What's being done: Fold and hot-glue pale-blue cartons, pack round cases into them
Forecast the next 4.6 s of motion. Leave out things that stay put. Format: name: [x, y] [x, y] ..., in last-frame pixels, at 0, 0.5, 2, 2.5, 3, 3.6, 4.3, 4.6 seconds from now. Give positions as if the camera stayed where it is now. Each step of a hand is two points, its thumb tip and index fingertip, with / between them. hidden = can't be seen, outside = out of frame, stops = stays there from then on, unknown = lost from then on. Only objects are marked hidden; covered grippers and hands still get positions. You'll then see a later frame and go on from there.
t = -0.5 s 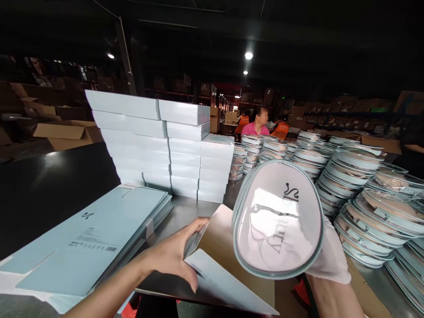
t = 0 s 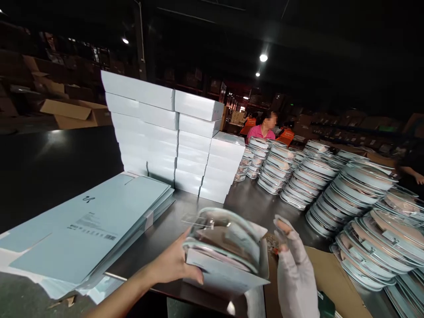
green hot glue gun: [325, 306] [325, 306] hidden [301, 275] [295, 268] [285, 256] stops
pale-blue carton: [225, 269] [223, 253] [231, 243] [223, 254] [217, 249] [215, 247] [213, 245] [217, 204]
left hand: [207, 277]/[212, 226] [196, 258]/[203, 245] [223, 261]/[225, 240] [208, 257]/[210, 235] [200, 268]/[209, 244] [201, 268]/[208, 255] [180, 228]/[188, 217] [163, 226]/[168, 212]
right hand: [279, 241]/[276, 229] [245, 257]/[249, 233] unknown

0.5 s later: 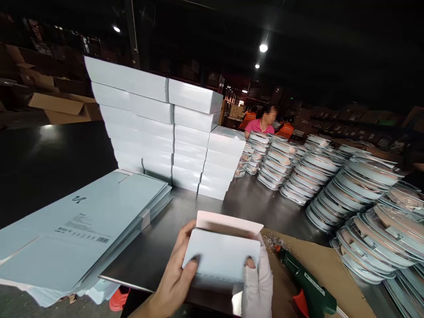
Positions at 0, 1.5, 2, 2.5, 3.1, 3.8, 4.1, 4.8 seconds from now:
green hot glue gun: [309, 286] hidden [306, 279] [302, 274] [293, 264] [293, 264] [293, 264] hidden
pale-blue carton: [224, 258] [230, 246] [221, 257] [216, 254] [216, 256] [214, 247] [221, 201] [231, 126]
pale-blue carton: [81, 224] [81, 224] [81, 224] [81, 224] [81, 224] [81, 224] [81, 224] [92, 222]
left hand: [195, 261]/[202, 247] [224, 263]/[225, 241] [207, 259]/[209, 236] [199, 271]/[209, 245] [200, 271]/[207, 257] [177, 229]/[186, 217] [158, 228]/[164, 213] [92, 187]/[62, 199]

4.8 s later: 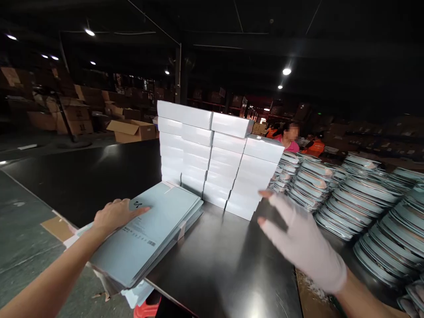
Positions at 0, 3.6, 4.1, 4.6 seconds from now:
pale-blue carton: [142, 228] outside outside outside
left hand: [149, 199]/[127, 206] outside/[245, 317] unknown
right hand: [263, 210]/[259, 189] outside unknown

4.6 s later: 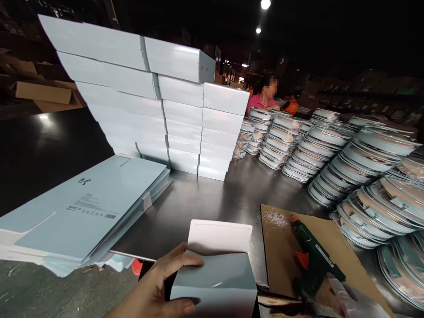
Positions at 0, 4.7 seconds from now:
pale-blue carton: [215, 276] [222, 234]
left hand: [187, 302]/[196, 262] [188, 247]/[207, 206]

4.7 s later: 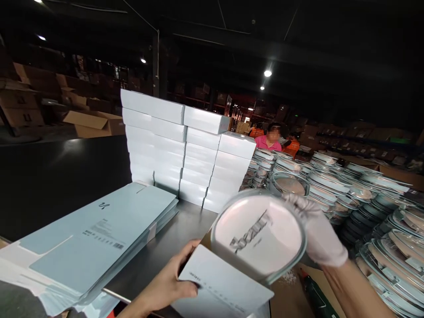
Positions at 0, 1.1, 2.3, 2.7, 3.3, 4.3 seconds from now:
green hot glue gun: [318, 298] outside hidden hidden [305, 296] [305, 296]
pale-blue carton: [225, 284] [211, 279] [224, 265] [216, 274] [216, 273] [252, 237]
left hand: [193, 296]/[211, 248] [186, 293]/[195, 261] [222, 284]/[222, 257] [201, 278]/[205, 250] [200, 299]/[207, 264] [185, 252]/[186, 223]

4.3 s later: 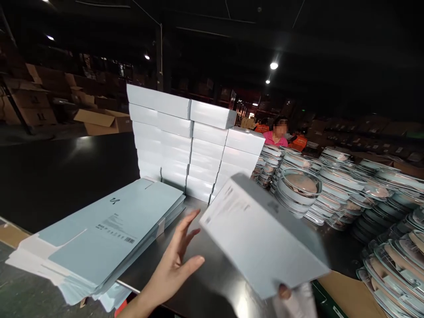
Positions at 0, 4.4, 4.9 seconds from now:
pale-blue carton: [264, 237] [249, 125] [249, 125]
pale-blue carton: [114, 223] outside outside
left hand: [196, 249]/[195, 220] outside/[216, 315] unknown

